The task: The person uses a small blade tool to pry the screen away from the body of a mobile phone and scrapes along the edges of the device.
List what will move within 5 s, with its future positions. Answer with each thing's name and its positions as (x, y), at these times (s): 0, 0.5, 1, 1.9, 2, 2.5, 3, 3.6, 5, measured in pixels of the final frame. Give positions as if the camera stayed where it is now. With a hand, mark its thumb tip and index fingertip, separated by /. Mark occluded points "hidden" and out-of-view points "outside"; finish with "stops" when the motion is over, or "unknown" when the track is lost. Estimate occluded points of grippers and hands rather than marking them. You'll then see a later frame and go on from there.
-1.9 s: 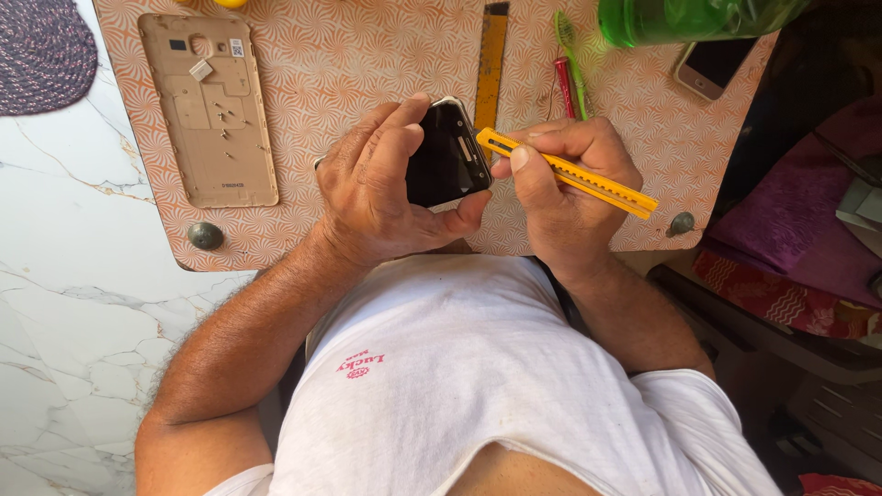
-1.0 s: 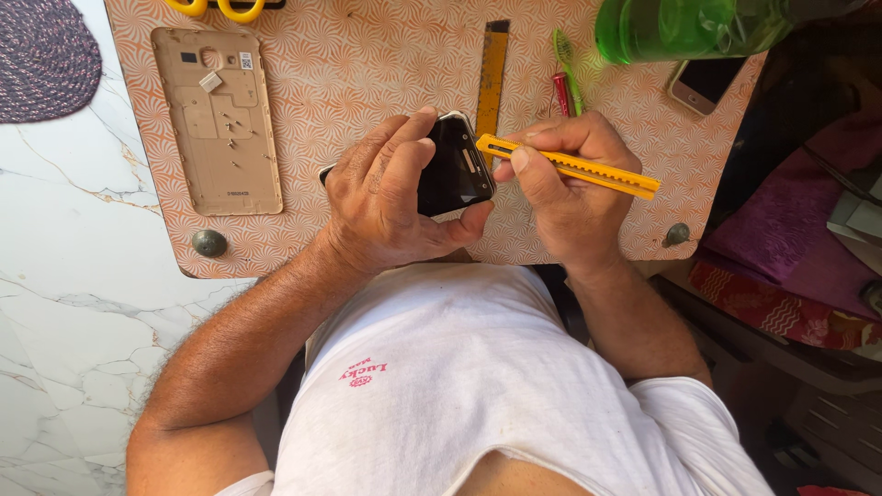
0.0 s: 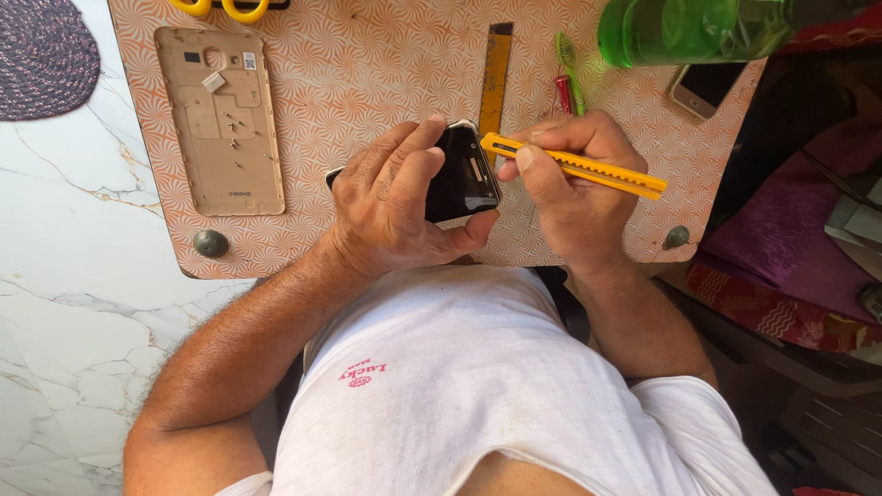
black-screen smartphone: (429, 178) (429, 180) (434, 186) (433, 200) (433, 200) (432, 213) (432, 219) (432, 224) (440, 210)
yellow utility knife: (573, 165) (566, 183) (585, 148) (596, 134) (596, 133) (594, 159) (579, 151) (566, 166) (592, 202)
left hand: (493, 204)/(432, 150) (493, 203)/(434, 151) (498, 214)/(447, 161) (504, 229)/(462, 176) (504, 227)/(464, 175) (500, 241)/(474, 190) (488, 258)/(489, 207) (477, 281)/(488, 214) (400, 240)/(458, 166)
right hand: (528, 148)/(541, 144) (523, 161)/(541, 154) (535, 141)/(547, 133) (544, 143)/(552, 136) (543, 145)/(553, 135) (540, 170)/(550, 156) (538, 179)/(537, 170) (533, 185)/(528, 189) (563, 210)/(553, 205)

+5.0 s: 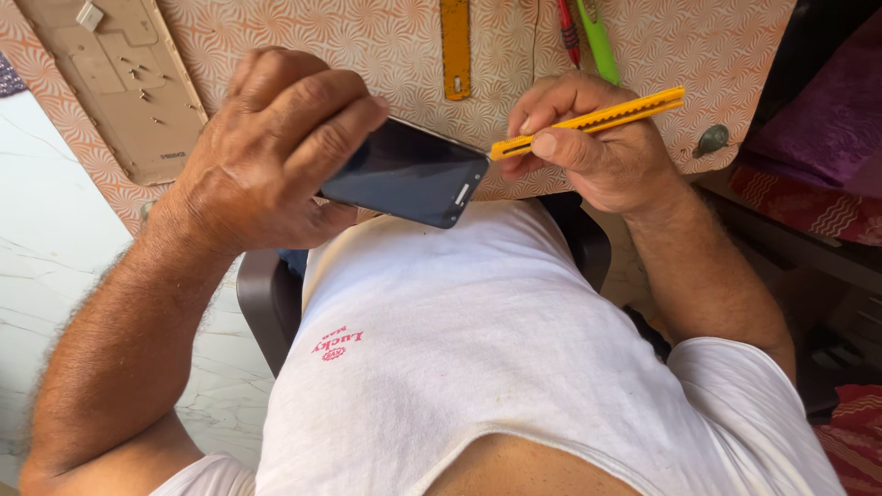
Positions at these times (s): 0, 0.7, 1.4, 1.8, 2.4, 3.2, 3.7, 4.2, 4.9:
black-screen smartphone: (386, 163) (403, 121) (402, 105) (399, 110) (403, 106) stops
yellow utility knife: (587, 123) (569, 103) (564, 102) (572, 114) (576, 133) (565, 123) (567, 136) (572, 138) (559, 106)
left hand: (353, 201)/(388, 105) (373, 161)/(393, 62) (429, 216)/(366, 42) (440, 217)/(357, 45) (438, 242)/(355, 46) (446, 194)/(360, 32) (450, 201)/(359, 35) (461, 196)/(365, 39) (462, 200)/(362, 39)
right hand: (547, 138)/(537, 132) (531, 112)/(525, 119) (530, 116)/(522, 121) (525, 130)/(524, 129) (525, 145)/(527, 137) (516, 134)/(517, 131) (516, 150)/(520, 133) (520, 153)/(525, 135) (503, 116)/(503, 120)

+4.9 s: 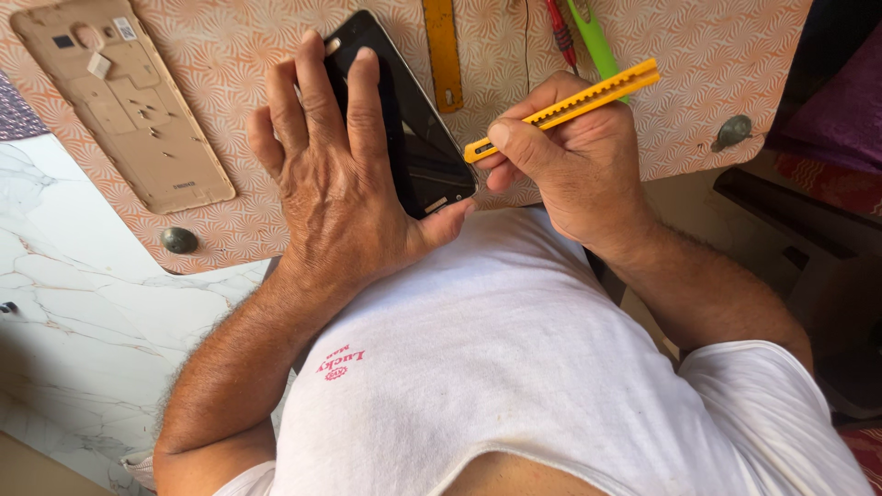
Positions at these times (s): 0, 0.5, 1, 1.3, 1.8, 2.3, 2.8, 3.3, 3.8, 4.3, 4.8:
yellow utility knife: (562, 112) (556, 111) (551, 92) (535, 67) (530, 94) (515, 53) (513, 52) (515, 57) (506, 48) (568, 48) (620, 91)
left hand: (468, 210)/(356, 58) (461, 211)/(357, 54) (462, 214)/(359, 56) (463, 213)/(354, 56) (460, 216)/(352, 56) (459, 218)/(352, 60) (455, 220)/(355, 62) (457, 220)/(355, 61) (460, 218)/(350, 58) (469, 218)/(339, 52) (469, 223)/(338, 47)
right hand: (503, 126)/(504, 129) (500, 138)/(503, 129) (494, 115)/(497, 115) (475, 92)/(482, 99) (476, 115)/(479, 109) (462, 81)/(469, 87) (461, 82)/(466, 84) (463, 78)/(468, 83) (456, 70)/(462, 73) (509, 72)/(507, 62) (531, 121)/(525, 109)

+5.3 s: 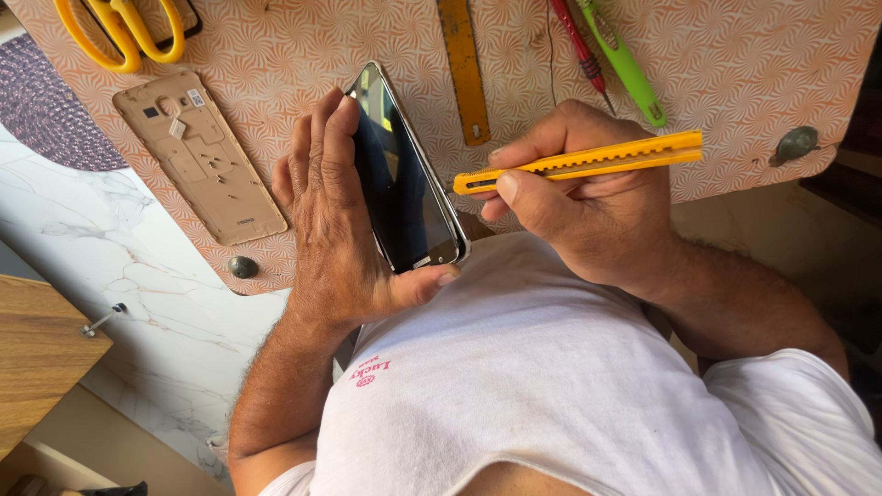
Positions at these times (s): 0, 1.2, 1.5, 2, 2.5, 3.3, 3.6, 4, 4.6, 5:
black-screen smartphone: (402, 169) (375, 180) (367, 175) (356, 184) (354, 183) (332, 176) (333, 171) (325, 169) (321, 163) (317, 165)
yellow utility knife: (579, 164) (538, 220) (528, 256) (454, 222) (454, 222) (454, 222) (454, 222) (519, 210) (543, 191) (536, 169)
left hand: (461, 273)/(342, 112) (429, 271)/(334, 117) (436, 264)/(345, 117) (417, 274)/(338, 121) (408, 271)/(330, 114) (381, 264)/(318, 109) (387, 255)/(315, 100) (391, 255)/(308, 106) (388, 256)/(297, 103) (391, 254)/(288, 108)
right hand: (513, 174)/(511, 166) (509, 184)/(492, 172) (486, 201)/(485, 198) (598, 329)/(602, 329) (454, 418)/(439, 385) (425, 242)/(396, 189) (503, 169)/(525, 103) (519, 191)/(516, 161) (533, 195)/(545, 184) (429, 119)/(456, 33)

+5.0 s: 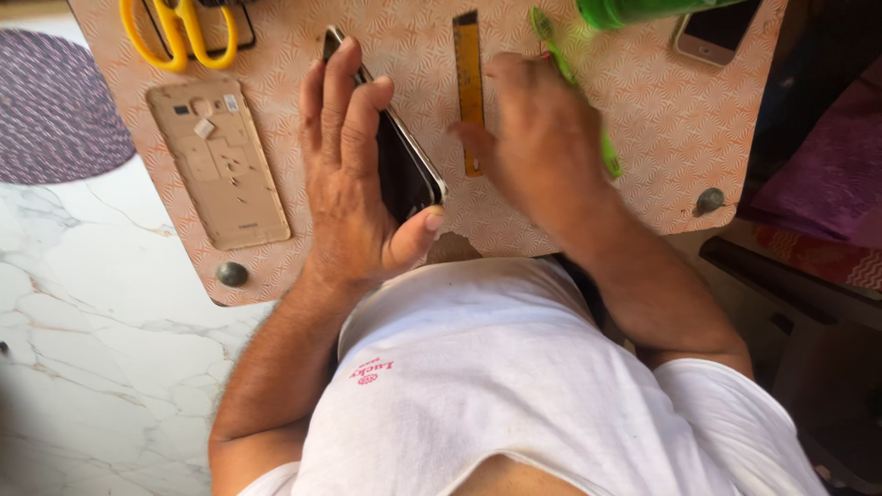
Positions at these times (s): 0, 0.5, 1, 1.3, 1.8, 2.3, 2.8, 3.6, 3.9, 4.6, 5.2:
black-screen smartphone: (394, 135) (387, 144) (380, 130) (382, 128) (385, 131) (387, 134) (389, 133) (363, 136) (367, 136) (377, 122) (391, 125)
yellow utility knife: (547, 151) (533, 130) stops
flat yellow metal blade strip: (470, 94) (456, 94) (605, 268) (570, 272) (541, 259) (521, 245) (524, 77) (457, 53) stops
left hand: (443, 211)/(376, 91) (442, 216)/(367, 95) (434, 223)/(360, 83) (444, 214)/(361, 83) (455, 211)/(370, 89) (457, 208)/(371, 92) (448, 214)/(367, 92) (429, 215)/(337, 93) (425, 222)/(346, 98) (451, 237)/(307, 67) (450, 275)/(309, 66)
right hand: (455, 130)/(495, 64) (479, 123)/(481, 108) (570, 265)/(562, 235) (543, 258)/(555, 232) (515, 249)/(521, 221) (496, 232)/(496, 204) (507, 83)/(513, 22) (416, 184)/(379, 141) (417, 203)/(363, 115) (437, 210)/(398, 104) (438, 215)/(406, 105)

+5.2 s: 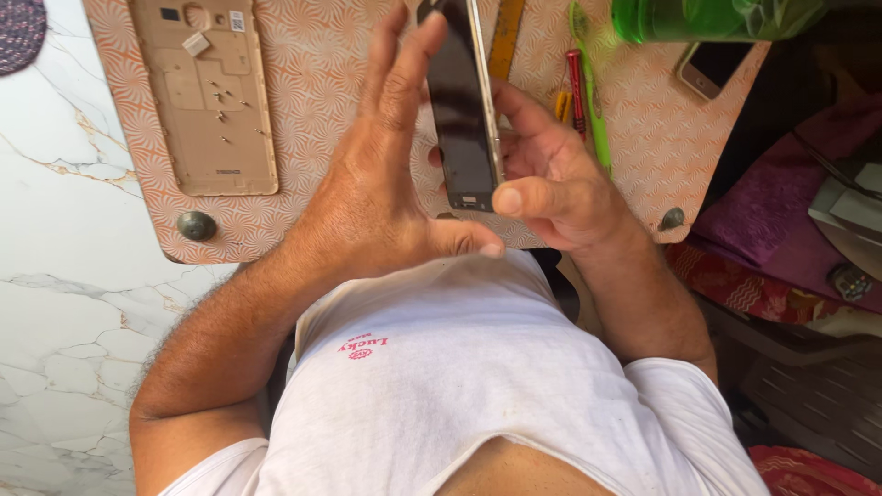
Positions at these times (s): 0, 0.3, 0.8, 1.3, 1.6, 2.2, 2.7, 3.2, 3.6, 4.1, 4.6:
black-screen smartphone: (460, 99) (452, 116) (452, 115) (459, 102) (452, 94) (439, 97) (435, 90) (395, 74) (402, 75) (414, 84) (407, 73)
flat yellow metal blade strip: (507, 30) (507, 30) (507, 30) (507, 30) (507, 30) (507, 30) (507, 30) (507, 30) (507, 30) (491, 52) (483, 53)
left hand: (499, 265)/(421, 15) (487, 227)/(462, 48) (478, 217)/(476, 63) (479, 207)/(419, 38) (484, 198)/(412, 38) (474, 184)/(388, 31) (467, 167)/(383, 15) (437, 153)/(334, 18) (458, 162)/(329, 6) (456, 152)/(357, 23) (450, 137)/(355, 26)
right hand: (507, 202)/(465, 82) (503, 205)/(456, 105) (495, 205)/(460, 93) (499, 211)/(476, 90) (484, 217)/(467, 94) (481, 211)/(461, 93) (538, 170)/(553, 125) (543, 153)/(573, 103) (492, 100)/(504, 21) (504, 107)/(511, 69) (508, 84)/(514, 74)

